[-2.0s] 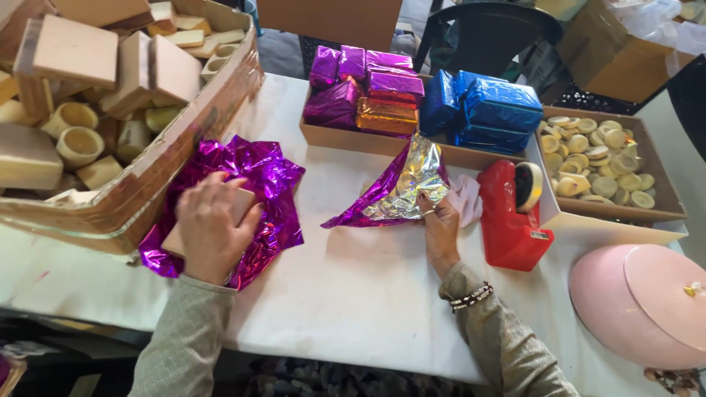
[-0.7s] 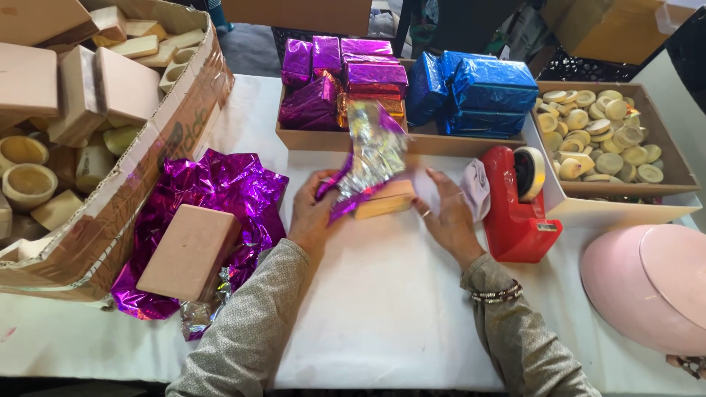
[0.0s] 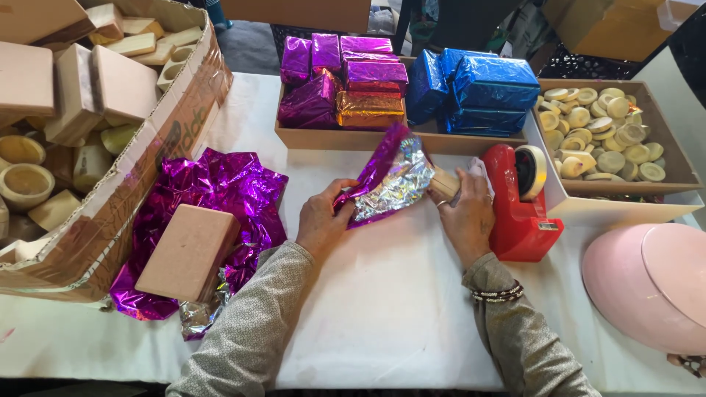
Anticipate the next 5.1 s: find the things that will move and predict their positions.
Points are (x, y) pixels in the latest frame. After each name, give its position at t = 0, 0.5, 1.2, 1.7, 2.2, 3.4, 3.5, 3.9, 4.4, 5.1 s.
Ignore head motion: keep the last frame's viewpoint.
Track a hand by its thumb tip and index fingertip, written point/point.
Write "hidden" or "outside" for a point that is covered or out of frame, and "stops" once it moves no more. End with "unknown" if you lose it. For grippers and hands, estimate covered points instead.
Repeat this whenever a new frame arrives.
purple and silver foil sheet: (388, 182) (388, 213) (382, 213) (360, 211) (383, 215) (381, 188) (383, 191) (383, 197) (382, 197) (398, 202)
small stack of light wooden slabs: (442, 184) (426, 184) stops
left hand: (353, 203)/(355, 182) (360, 214)/(366, 198) (377, 238)/(378, 210) (330, 207)/(319, 176) (347, 213)/(359, 189) (361, 205)/(358, 197) (367, 219)/(359, 217) (355, 228)/(351, 212) (331, 216)/(333, 208) (359, 222)/(364, 203)
right hand: (431, 191)/(457, 170) (377, 244)/(379, 219) (379, 247)/(383, 205) (379, 237)/(383, 213) (381, 232)/(390, 228) (397, 217)/(403, 214) (399, 216)/(405, 216) (401, 213)/(405, 211) (378, 244)/(385, 210) (394, 222)/(396, 211)

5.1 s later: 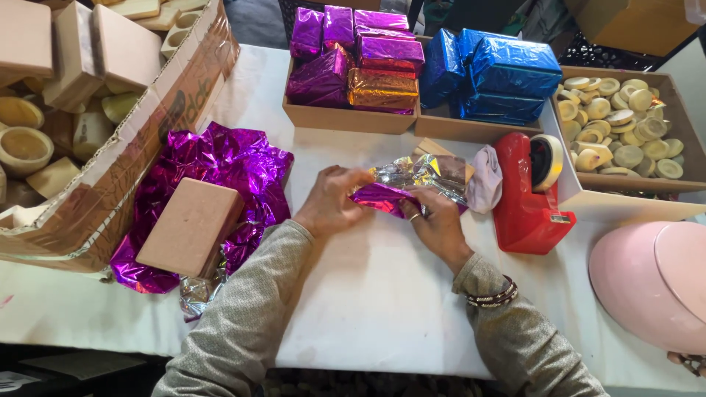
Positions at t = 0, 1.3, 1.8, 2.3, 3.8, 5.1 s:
purple and silver foil sheet: (406, 185) (409, 183) (406, 198) (400, 198) (391, 197) (384, 198)
small stack of light wooden slabs: (443, 157) (443, 157) (443, 157) (443, 157) (461, 149) (400, 191)
left hand: (366, 204)/(371, 185) (340, 188)/(356, 192) (381, 230)/(382, 213) (362, 219)/(374, 194) (384, 236)/(391, 208) (355, 196)/(352, 172)
right hand: (401, 206)/(403, 194) (393, 219)/(393, 209) (398, 207)/(399, 199) (402, 204)/(405, 196) (466, 166)/(490, 148) (400, 214)/(409, 179)

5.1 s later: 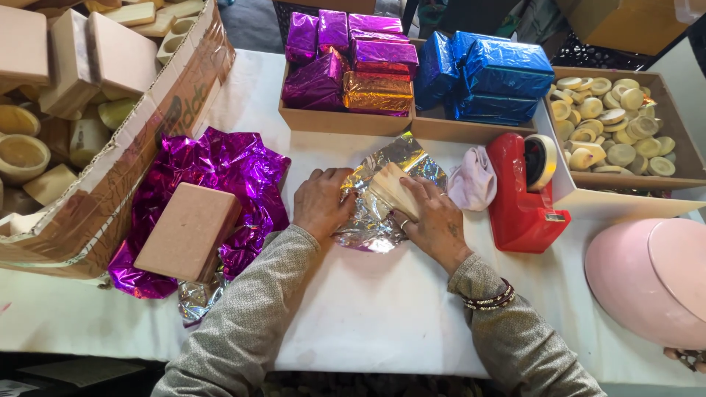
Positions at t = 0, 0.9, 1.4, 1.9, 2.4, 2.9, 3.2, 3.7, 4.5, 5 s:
purple and silver foil sheet: (382, 198) (387, 207) (392, 224) (389, 228) (391, 227) (392, 225) stops
small stack of light wooden slabs: (397, 191) (402, 189) (393, 195) (388, 206) (382, 220) (382, 221) (382, 221) (379, 222) (391, 209) (390, 206)
left hand: (352, 197)/(349, 172) (361, 210)/(358, 175) (365, 208)/(358, 167) (358, 185)/(342, 159) (354, 192)/(350, 192) (351, 192)/(345, 193) (354, 192)/(347, 193) (352, 191)/(345, 192) (348, 188)/(343, 189) (352, 184)/(343, 162)
right hand: (397, 215)/(406, 180) (403, 212)/(414, 173) (397, 219)/(406, 177) (393, 232)/(393, 188) (395, 221)/(391, 191) (422, 193)/(434, 161) (426, 198)/(435, 164) (377, 243)/(380, 202) (390, 230)/(388, 193) (388, 225)/(388, 188)

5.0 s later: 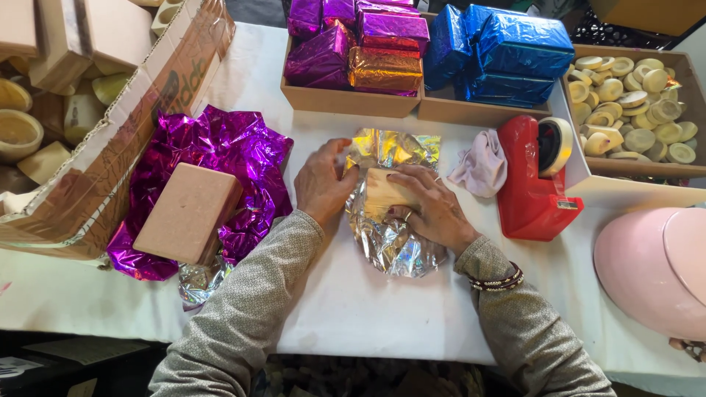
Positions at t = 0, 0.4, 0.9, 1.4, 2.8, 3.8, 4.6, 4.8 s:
purple and silver foil sheet: (393, 207) (401, 208) (407, 177) (406, 177) (400, 179) (397, 180) (384, 192) (385, 196)
small stack of light wooden slabs: (395, 193) (401, 191) (397, 185) hidden hidden hidden (368, 201) (370, 199)
left hand: (356, 169)/(347, 146) (396, 232)/(387, 213) (398, 217)/(392, 210) (382, 206)/(380, 173) (379, 193)/(366, 181) (376, 195)/(378, 179) (346, 159)/(328, 148) (350, 177)/(344, 172)
right hand: (392, 212)/(393, 174) (420, 181)/(411, 173) (471, 168)/(428, 175) (427, 171)/(421, 167) (427, 173)/(429, 172) (434, 177)/(432, 172) (393, 222)/(395, 191) (410, 206)/(398, 192)

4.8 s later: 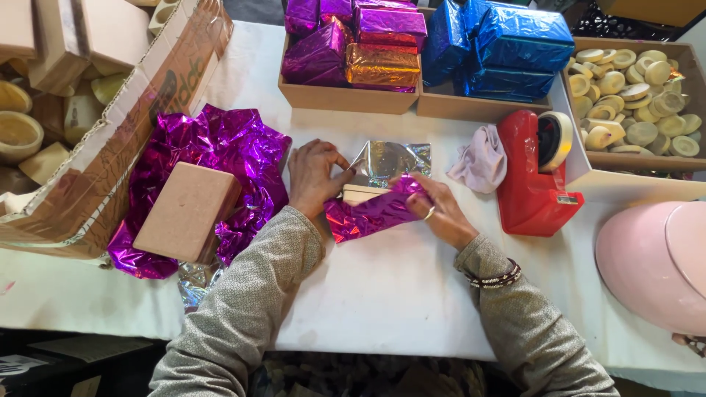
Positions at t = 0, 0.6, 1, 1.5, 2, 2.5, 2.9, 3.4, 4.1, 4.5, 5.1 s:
purple and silver foil sheet: (383, 192) (380, 198) (370, 183) stops
small stack of light wooden slabs: (371, 196) (371, 218) (381, 209) (400, 192) (396, 191) (400, 186) (390, 186) (370, 177) (384, 199) (383, 207) (386, 205)
left hand: (350, 174)/(344, 169) (358, 175)/(351, 139) (343, 157)/(334, 128) (391, 215)/(391, 173) (379, 206)/(386, 173) (400, 224)/(398, 189) (382, 204)/(388, 176) (366, 179)/(362, 159) (379, 198)/(379, 178) (376, 207)/(371, 194) (380, 269)/(379, 246)
right hand: (410, 203)/(398, 188) (375, 245)/(369, 201) (386, 233)/(379, 193) (404, 204)/(402, 176) (393, 212)/(399, 174) (395, 203)/(401, 170) (396, 200)/(402, 167) (423, 234)/(409, 202) (414, 192)/(416, 162) (396, 231)/(389, 177) (413, 195)/(404, 177)

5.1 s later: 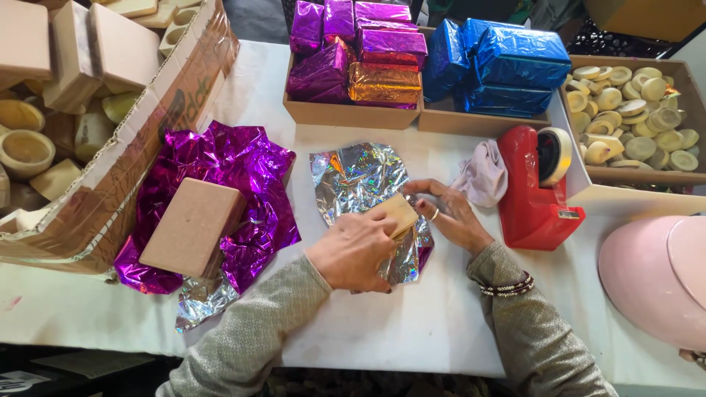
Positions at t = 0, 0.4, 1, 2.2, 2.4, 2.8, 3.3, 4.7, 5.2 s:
purple and silver foil sheet: (368, 207) (368, 207) (368, 207) (373, 189) (374, 194) (371, 189) (371, 191) (363, 191) (365, 191)
small stack of light wooden slabs: (388, 217) (390, 217) (375, 210) (383, 200) (379, 195) (380, 198) (377, 199) (377, 209) (372, 203)
left hand: (382, 281)/(381, 258) (371, 249)/(382, 235) (380, 294)/(380, 275) (375, 257)/(371, 214) (363, 220)/(353, 206) (355, 240)/(344, 217) (345, 228)/(341, 212) (340, 231)/(347, 214) (341, 230)/(338, 212)
right hand: (415, 207)/(407, 188) (397, 232)/(394, 190) (404, 230)/(398, 193) (412, 200)/(413, 198) (423, 186)/(414, 188) (404, 213)/(409, 204) (404, 214)/(405, 192) (398, 228)/(390, 187) (397, 228)/(397, 216)

